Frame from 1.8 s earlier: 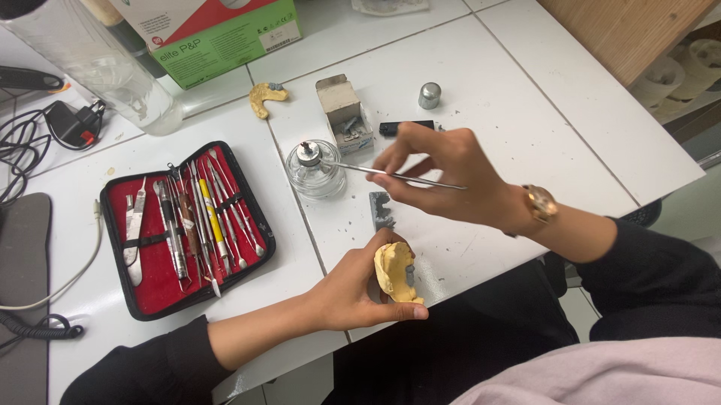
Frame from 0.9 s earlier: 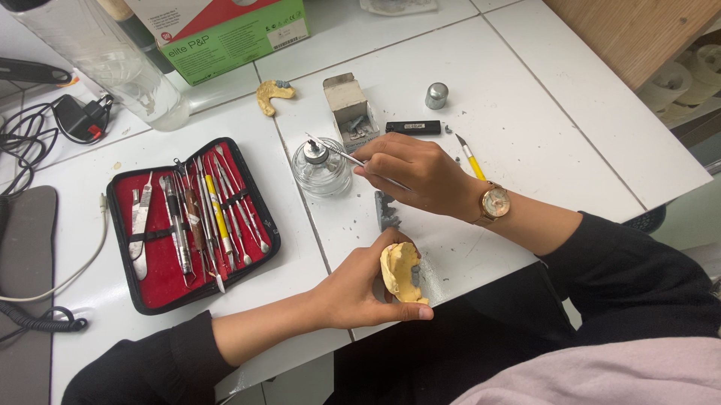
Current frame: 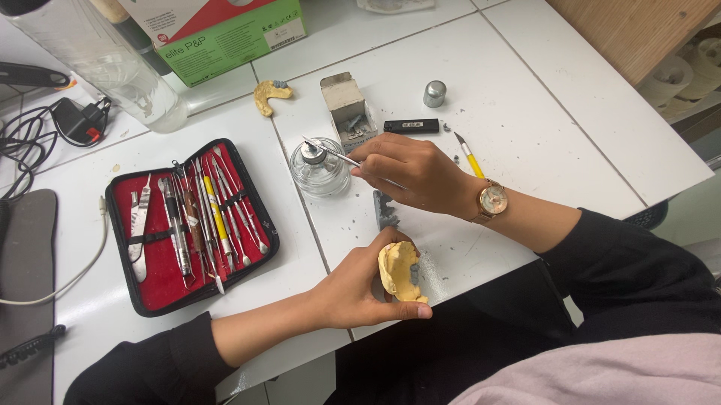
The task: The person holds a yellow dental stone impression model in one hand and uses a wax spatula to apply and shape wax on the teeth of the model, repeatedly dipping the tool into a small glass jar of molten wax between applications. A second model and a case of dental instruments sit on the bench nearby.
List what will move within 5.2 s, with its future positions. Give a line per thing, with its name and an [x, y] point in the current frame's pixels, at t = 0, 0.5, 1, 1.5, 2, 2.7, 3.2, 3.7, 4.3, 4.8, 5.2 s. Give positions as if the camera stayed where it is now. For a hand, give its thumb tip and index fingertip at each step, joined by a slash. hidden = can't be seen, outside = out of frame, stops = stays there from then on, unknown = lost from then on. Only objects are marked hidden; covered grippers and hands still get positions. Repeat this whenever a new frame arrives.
large yellow dental stone model: [399, 272] [399, 272] [399, 272] [398, 287] [403, 296] [402, 304] [403, 304] [403, 300] stops
metal wax spatula: [363, 166] [363, 168] [450, 224] [432, 253] [443, 261] [436, 269] [435, 270] [433, 260] [450, 235] [445, 233] [446, 222]
gray horseshoe-shaped wax piece: [384, 209] [384, 209] [384, 209] [370, 235] [387, 228] [387, 227] [383, 228] [386, 223] [389, 198] [386, 192] [384, 189]
left hand: [425, 319]/[412, 254] [425, 319]/[412, 255] [425, 317]/[413, 253] [419, 336]/[413, 265] [419, 347]/[416, 278] [416, 355]/[414, 286] [419, 355]/[416, 286] [418, 350]/[417, 282] [420, 347]/[416, 280] stops
right hand: [357, 178]/[371, 173] [356, 180]/[368, 174] [439, 232]/[451, 225] [427, 262]/[430, 252] [434, 263]/[450, 264] [426, 271]/[445, 275] [426, 274]/[437, 274] [422, 265]/[438, 263] [442, 239]/[457, 234] [432, 237]/[449, 233] [433, 225]/[448, 221]

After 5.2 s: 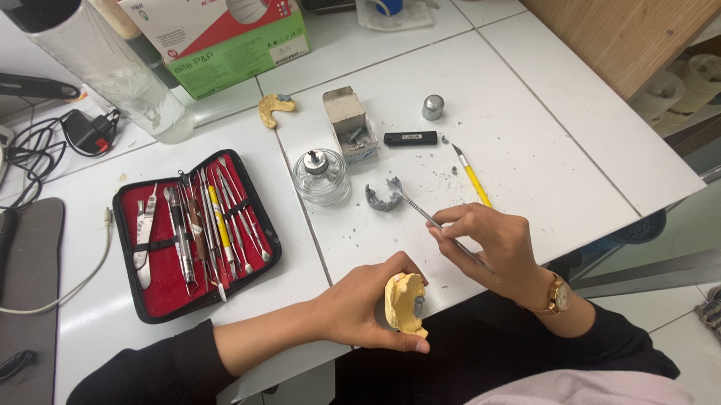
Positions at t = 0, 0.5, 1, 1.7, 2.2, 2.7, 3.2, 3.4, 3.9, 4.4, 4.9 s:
large yellow dental stone model: [404, 304] [404, 303] [404, 299] [392, 277] stops
metal wax spatula: [445, 231] [380, 194] [368, 168] [487, 258] [501, 259] [507, 266] stops
left hand: [421, 352]/[418, 286] [420, 352]/[416, 285] [423, 347]/[418, 280] [422, 328]/[408, 257] [419, 329]/[413, 258] stops
right hand: [432, 234]/[447, 230] [389, 209]/[403, 204] [356, 173]/[366, 159] [491, 265]/[473, 259] [504, 263]/[478, 259] [512, 274]/[482, 265] stops

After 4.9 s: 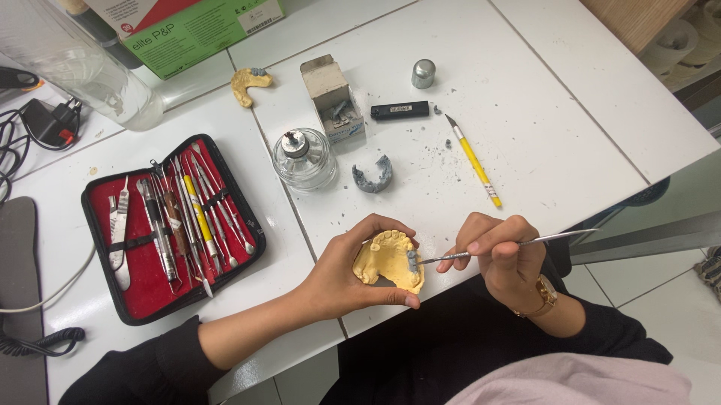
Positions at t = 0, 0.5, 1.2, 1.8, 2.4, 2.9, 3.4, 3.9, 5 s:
large yellow dental stone model: [388, 259] [388, 260] [388, 259] [384, 256] [383, 241] [375, 246] [368, 247] [367, 247] [362, 240]
metal wax spatula: [507, 245] [507, 244] [506, 245] [507, 229] [390, 98] [349, 103] [348, 107] stops
left hand: [414, 309]/[409, 237] [414, 311]/[409, 239] [413, 310]/[408, 238] [412, 301]/[400, 232] [379, 230]/[386, 216] [355, 213]/[378, 201] [357, 214]/[390, 217] [353, 220]/[389, 214] [348, 213]/[387, 204]
right hand: [508, 253]/[478, 246] [508, 252]/[478, 245] [507, 252]/[478, 245] [529, 222]/[494, 224] [392, 96]/[387, 101] [347, 99]/[352, 104] [348, 100]/[351, 104] [347, 105]/[350, 107] [349, 108]/[351, 111]

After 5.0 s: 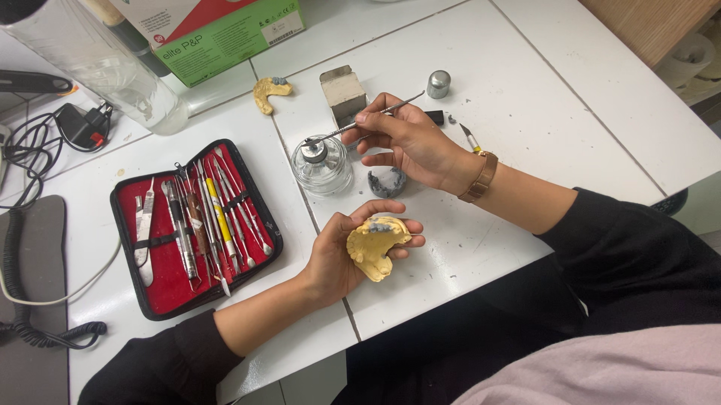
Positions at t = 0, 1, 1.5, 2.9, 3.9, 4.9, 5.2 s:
metal wax spatula: [363, 120] [362, 122] [360, 125] [366, 122] [375, 124] [465, 176] [465, 223]
left hand: [361, 218]/[400, 210] [371, 218]/[401, 218] [373, 210]/[392, 220] [375, 205]/[403, 211] [377, 206]/[404, 211] [382, 213]/[405, 217] [384, 212]/[408, 217]
right hand: [364, 116]/[366, 119] [362, 118]/[364, 120] [360, 121]/[363, 125] [363, 118]/[368, 121] [359, 122]/[376, 121] [451, 181]/[462, 171] [462, 228]/[467, 220]

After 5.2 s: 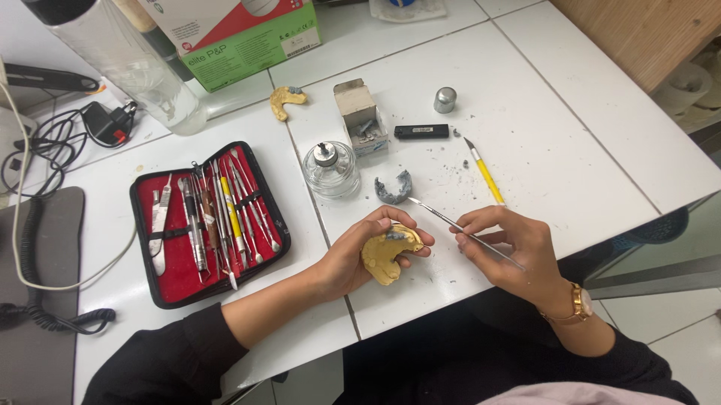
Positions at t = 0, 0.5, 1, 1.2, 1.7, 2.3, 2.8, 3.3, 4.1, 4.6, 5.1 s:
large yellow dental stone model: [386, 252] [385, 251] [383, 250] [383, 251] [382, 249] [399, 277] stops
metal wax spatula: [466, 233] [460, 226] [455, 228] [452, 228] [464, 227] [496, 248] [498, 270] [489, 281] stops
left hand: [388, 218]/[410, 224] [385, 216]/[412, 210] [384, 214]/[406, 195] [383, 214]/[405, 195] [381, 212]/[406, 199] [387, 223]/[426, 249] [390, 226]/[429, 248] stops
right hand: [463, 238]/[468, 230] [462, 234]/[460, 225] [455, 238]/[455, 233] [454, 239]/[453, 232] [464, 238]/[468, 223] [493, 252]/[488, 238] [485, 277]/[481, 256] [471, 284]/[468, 267] stops

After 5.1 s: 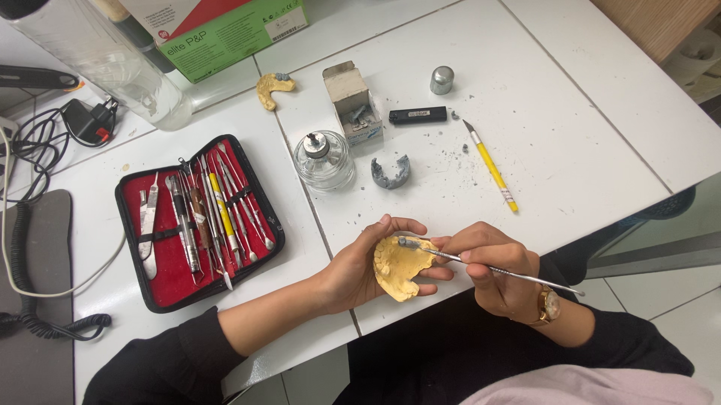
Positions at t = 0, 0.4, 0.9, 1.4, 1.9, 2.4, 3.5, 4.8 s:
large yellow dental stone model: [400, 266] [400, 265] [401, 265] [401, 265] [401, 266] [401, 271] [403, 278] [404, 283]
metal wax spatula: [489, 268] [489, 267] [491, 264] [490, 264] [492, 264] [492, 266] [502, 271] [505, 271]
left hand: [385, 212]/[428, 233] [385, 213]/[427, 232] [386, 212]/[428, 231] [386, 211]/[428, 232] [387, 214]/[430, 233] [390, 217]/[434, 232] [397, 229]/[435, 236] [401, 237]/[436, 243]
right hand: [469, 270]/[470, 253] [468, 267]/[470, 252] [468, 262]/[472, 249] [467, 263]/[471, 249] [466, 261]/[472, 249] [472, 264]/[475, 251] [483, 273]/[480, 258] [493, 278]/[489, 257]

